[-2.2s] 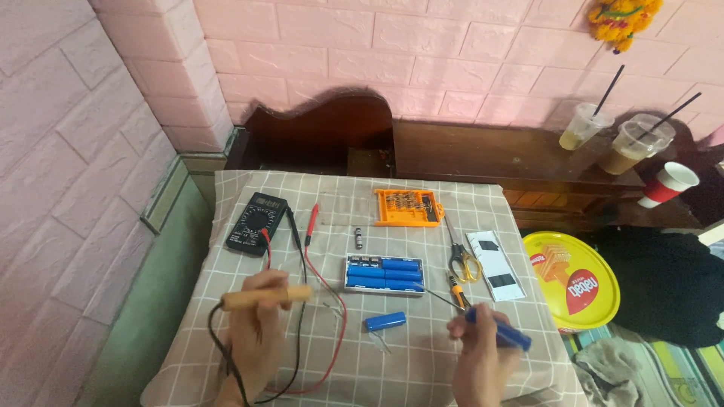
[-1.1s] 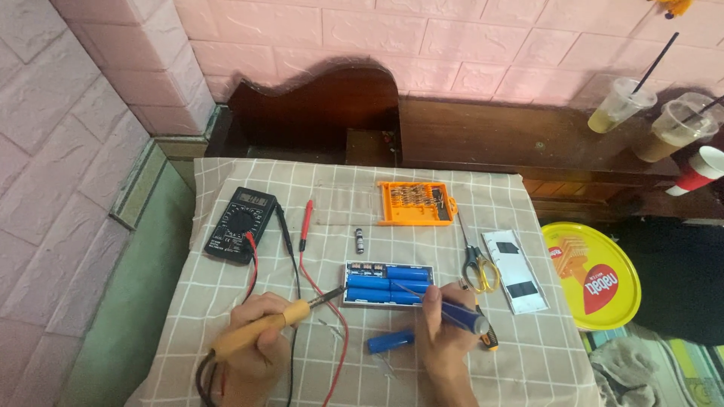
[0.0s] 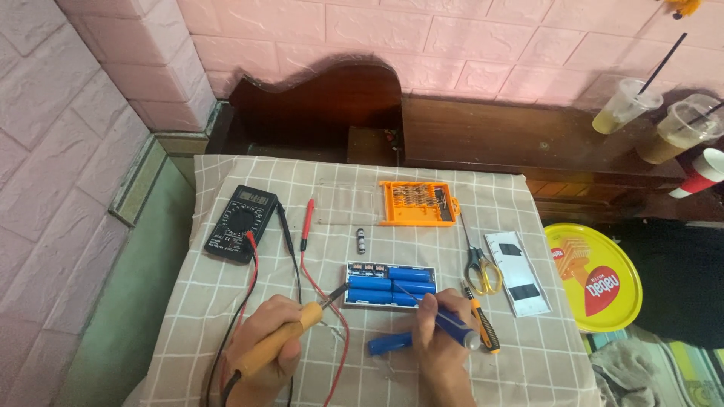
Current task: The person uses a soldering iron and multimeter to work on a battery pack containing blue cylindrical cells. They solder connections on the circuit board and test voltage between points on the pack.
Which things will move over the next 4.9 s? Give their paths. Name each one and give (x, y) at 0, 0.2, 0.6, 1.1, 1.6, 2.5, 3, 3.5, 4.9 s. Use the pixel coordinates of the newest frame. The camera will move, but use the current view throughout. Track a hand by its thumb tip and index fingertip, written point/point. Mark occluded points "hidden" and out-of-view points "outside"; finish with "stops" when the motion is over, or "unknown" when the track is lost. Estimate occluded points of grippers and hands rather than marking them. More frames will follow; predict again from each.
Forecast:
wooden-handled soldering iron: (294, 327) (294, 328) (293, 326) (315, 337) (320, 344) (330, 339) (331, 339) (328, 339) (324, 340)
blue-handled screwdriver: (439, 317) (440, 316) (441, 317) (435, 324) (437, 323) (434, 327) (454, 314) (460, 308) (444, 281)
left hand: (299, 347)/(294, 311) (297, 345)/(293, 312) (297, 346)/(292, 310) (333, 352)/(321, 315) (350, 360)/(328, 326) (360, 364)/(340, 326) (357, 368)/(341, 331) (353, 362)/(336, 329) (345, 361)/(327, 332)
right hand: (426, 295)/(434, 301) (426, 295)/(436, 302) (427, 297)/(434, 303) (419, 300)/(431, 308) (420, 303)/(435, 305) (422, 305)/(433, 307) (444, 288)/(446, 304) (464, 282)/(457, 307) (448, 292)/(449, 274)

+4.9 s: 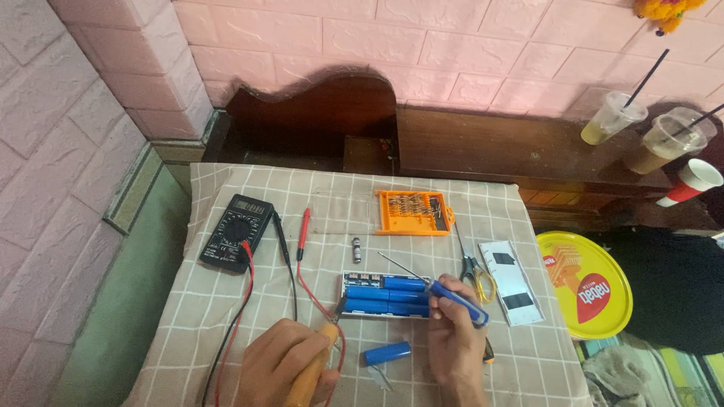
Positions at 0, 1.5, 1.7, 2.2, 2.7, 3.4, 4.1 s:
wooden-handled soldering iron: (321, 348) (337, 353) (338, 353) (335, 353) (338, 354) (332, 365) (428, 375)
blue-handled screwdriver: (439, 289) (409, 338) (410, 337) (423, 334) (416, 336) (418, 337) (452, 332)
left hand: (342, 369)/(324, 340) (363, 385)/(342, 345) (364, 386)/(343, 349) (363, 386)/(342, 347) (368, 385)/(345, 348) (359, 397)/(341, 360) (439, 400)/(431, 378)
right hand: (444, 300)/(444, 283) (396, 331)/(416, 329) (396, 328)/(417, 329) (414, 324)/(435, 323) (405, 328)/(424, 325) (409, 328)/(429, 328) (466, 362)/(450, 337)

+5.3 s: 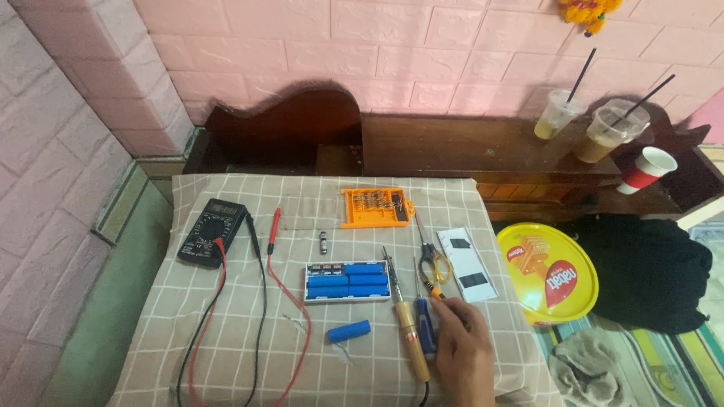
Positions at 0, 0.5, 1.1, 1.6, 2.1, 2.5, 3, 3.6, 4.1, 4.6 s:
wooden-handled soldering iron: (406, 321) (406, 321) (406, 321) (406, 321) (406, 321) (406, 321) (406, 321) (403, 320) (388, 359) (376, 341)
right hand: (448, 325)/(437, 300) (444, 319)/(446, 296) (445, 315)/(448, 295) (445, 316)/(449, 294) (436, 321)/(437, 306) (419, 331)/(428, 306) (416, 325)/(422, 281) (400, 335)/(409, 300) outside/(405, 387) (405, 389)/(409, 366)

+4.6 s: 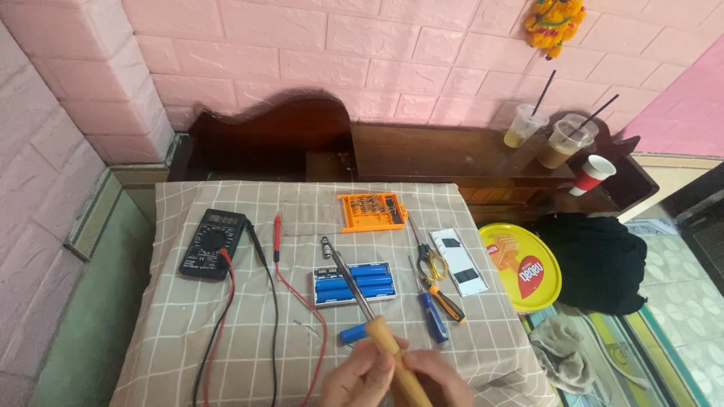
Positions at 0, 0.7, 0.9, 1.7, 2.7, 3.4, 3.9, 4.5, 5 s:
wooden-handled soldering iron: (382, 337) (451, 301) (486, 296) (434, 304) (415, 307) (369, 275) (371, 268) (382, 234) (370, 231)
left hand: (388, 360)/(400, 348) (329, 313)/(322, 274) (320, 309)/(317, 270) (328, 306)/(321, 263) (330, 308)/(324, 274) (327, 306)/(322, 276) (326, 306)/(321, 275) (327, 305)/(316, 279) (329, 305)/(317, 281)
right hand: (413, 380)/(414, 358) (463, 334)/(470, 318) (505, 341)/(497, 327) (428, 295)/(422, 286) (400, 286)/(410, 294) (358, 257)/(372, 274) (357, 253)/(371, 272) (370, 223)/(375, 235) (356, 224)/(362, 235)

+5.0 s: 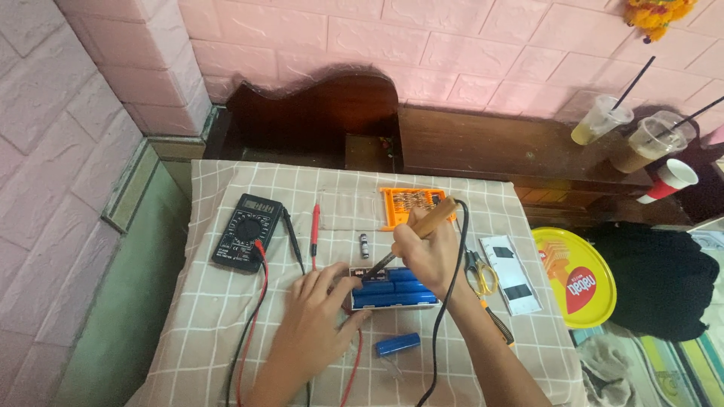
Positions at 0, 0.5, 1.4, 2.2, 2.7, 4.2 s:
wooden-handled soldering iron: (415, 235) (420, 236) (437, 244) (425, 255) (407, 265) (433, 269)
right hand: (401, 229)/(407, 241) (405, 231)/(410, 242) (422, 239)/(427, 251) (412, 246)/(423, 258) (396, 251)/(407, 264) (411, 259)/(422, 270)

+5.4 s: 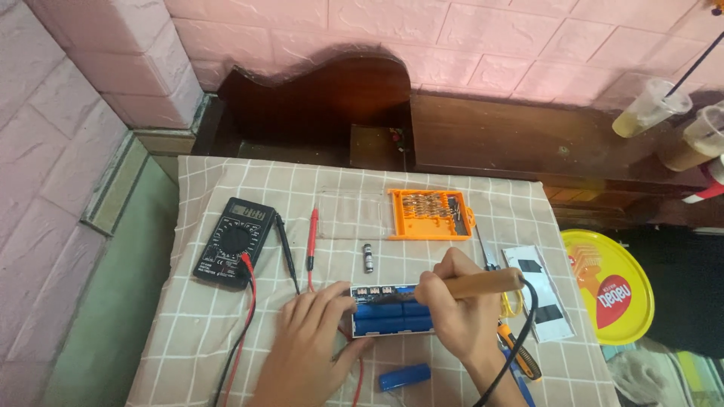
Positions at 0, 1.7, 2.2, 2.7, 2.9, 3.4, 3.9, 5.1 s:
wooden-handled soldering iron: (450, 288) (497, 365) (470, 380) (473, 366) (472, 372) (450, 357) (451, 341) (451, 341)
left hand: (367, 345)/(353, 303) (364, 364)/(341, 313) unknown
right hand: (428, 276)/(436, 290) (500, 373)/(517, 373) (463, 381)/(472, 359) (470, 373)/(472, 345) (463, 377)/(471, 353) (466, 387)/(454, 337) (512, 390)/(542, 362) (496, 387)/(522, 378)

